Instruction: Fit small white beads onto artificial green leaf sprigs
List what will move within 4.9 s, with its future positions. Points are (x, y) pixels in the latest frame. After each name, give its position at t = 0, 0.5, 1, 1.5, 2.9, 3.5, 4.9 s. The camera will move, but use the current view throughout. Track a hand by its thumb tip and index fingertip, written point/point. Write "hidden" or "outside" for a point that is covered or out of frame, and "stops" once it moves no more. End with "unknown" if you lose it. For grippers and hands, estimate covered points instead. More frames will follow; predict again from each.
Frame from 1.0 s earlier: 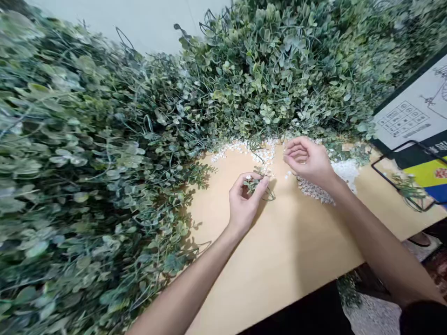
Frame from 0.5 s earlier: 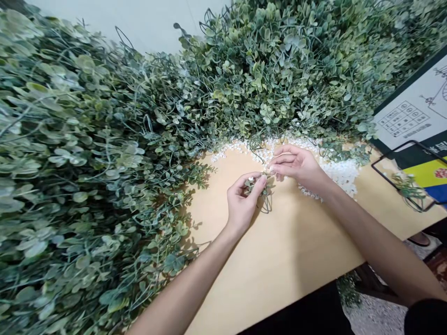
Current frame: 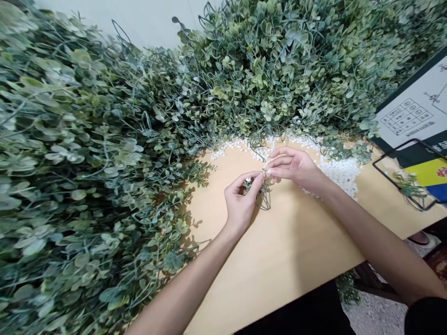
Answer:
left hand: (263, 178)/(262, 175) (263, 179)/(261, 176) (263, 178)/(262, 177) (262, 178)/(260, 177) (258, 174)/(258, 172) (273, 185)/(256, 174) (264, 178)/(262, 176)
right hand: (271, 173)/(271, 158) (269, 176)/(269, 164) (268, 182)/(271, 167) (266, 182)/(270, 169) (267, 172)/(271, 156) (306, 150)/(305, 148) (269, 170)/(272, 163)

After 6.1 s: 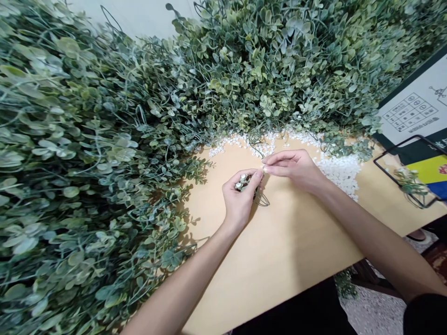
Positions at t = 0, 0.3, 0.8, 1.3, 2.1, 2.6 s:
right hand: (267, 173)/(267, 165) (267, 174)/(269, 163) (265, 175)/(268, 162) (264, 178)/(267, 163) (261, 178)/(267, 167) (261, 181)/(266, 169)

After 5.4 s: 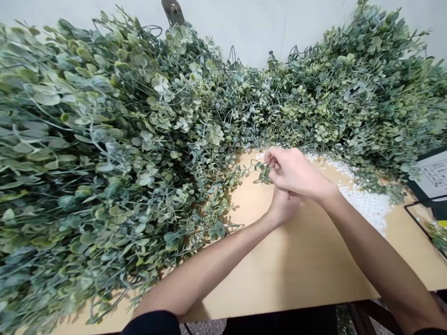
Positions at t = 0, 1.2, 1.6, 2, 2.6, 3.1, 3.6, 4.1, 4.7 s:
green leaf sprig with looped stem: hidden (303, 187) (307, 192) (306, 185) (307, 188) (310, 194) (307, 198) (305, 203) (304, 203)
left hand: (306, 188)/(302, 189) (316, 194)/(306, 179) (319, 201)/(306, 176) (310, 189)/(299, 175) (306, 192)/(300, 182) (309, 187)/(304, 185) (306, 183)/(302, 192) (305, 185)/(302, 196) (304, 185)/(302, 196)
right hand: (278, 170)/(267, 164) (322, 172)/(328, 161) (345, 165)/(344, 165) (340, 178)/(334, 176) (315, 176)/(316, 171) (317, 178)/(316, 171) (317, 182)/(316, 173) (312, 185)/(311, 177) (312, 186)/(311, 178)

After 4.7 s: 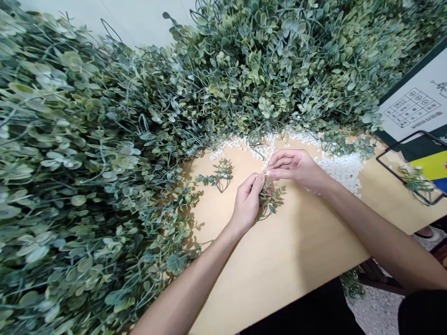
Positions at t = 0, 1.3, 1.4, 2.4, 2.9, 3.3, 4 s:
green leaf sprig with looped stem: (270, 196) (269, 197) (270, 198) (320, 255) (302, 224) (262, 180) (268, 184)
left hand: (263, 177)/(268, 188) (263, 175)/(265, 188) (265, 179)/(268, 191) (315, 256)/(311, 254) (298, 232)/(303, 223) (264, 174)/(256, 171) (270, 178)/(259, 179)
right hand: (269, 176)/(270, 166) (265, 178)/(270, 170) (268, 174)/(270, 166) (250, 210)/(237, 208) (259, 188)/(246, 183) (273, 161)/(273, 145) (271, 167)/(274, 148)

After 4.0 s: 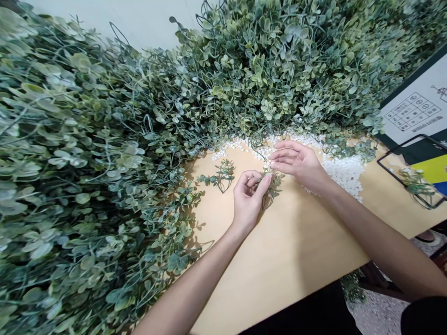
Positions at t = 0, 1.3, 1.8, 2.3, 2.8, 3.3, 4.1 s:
right hand: (272, 169)/(276, 149) (274, 170)/(274, 152) (272, 172)/(274, 153) (272, 175)/(274, 154) (274, 180)/(274, 156) (273, 176)/(275, 157) (269, 181)/(272, 162)

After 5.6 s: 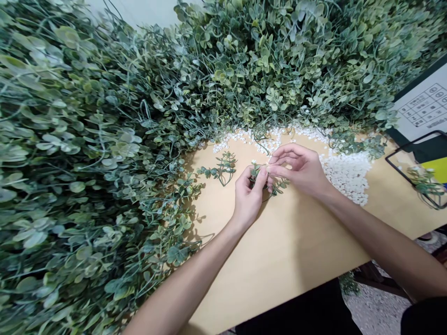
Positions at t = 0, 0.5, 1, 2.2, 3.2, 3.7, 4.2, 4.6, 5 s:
green leaf sprig with looped stem: (267, 180) (259, 174) (254, 175) (255, 176) (258, 180) (259, 182) stops
left hand: (267, 169)/(267, 178) (263, 167)/(260, 171) (278, 178)/(253, 169) (270, 172)/(256, 169) (272, 170)/(268, 169) (272, 171)/(272, 175) (273, 171)/(274, 176) stops
right hand: (270, 172)/(274, 158) (289, 142)/(294, 139) (296, 157)/(287, 148) (302, 145)/(290, 138) (279, 160)/(280, 144) (278, 165)/(276, 149) (277, 167)/(274, 152) (277, 168)/(274, 153) (275, 170)/(274, 157)

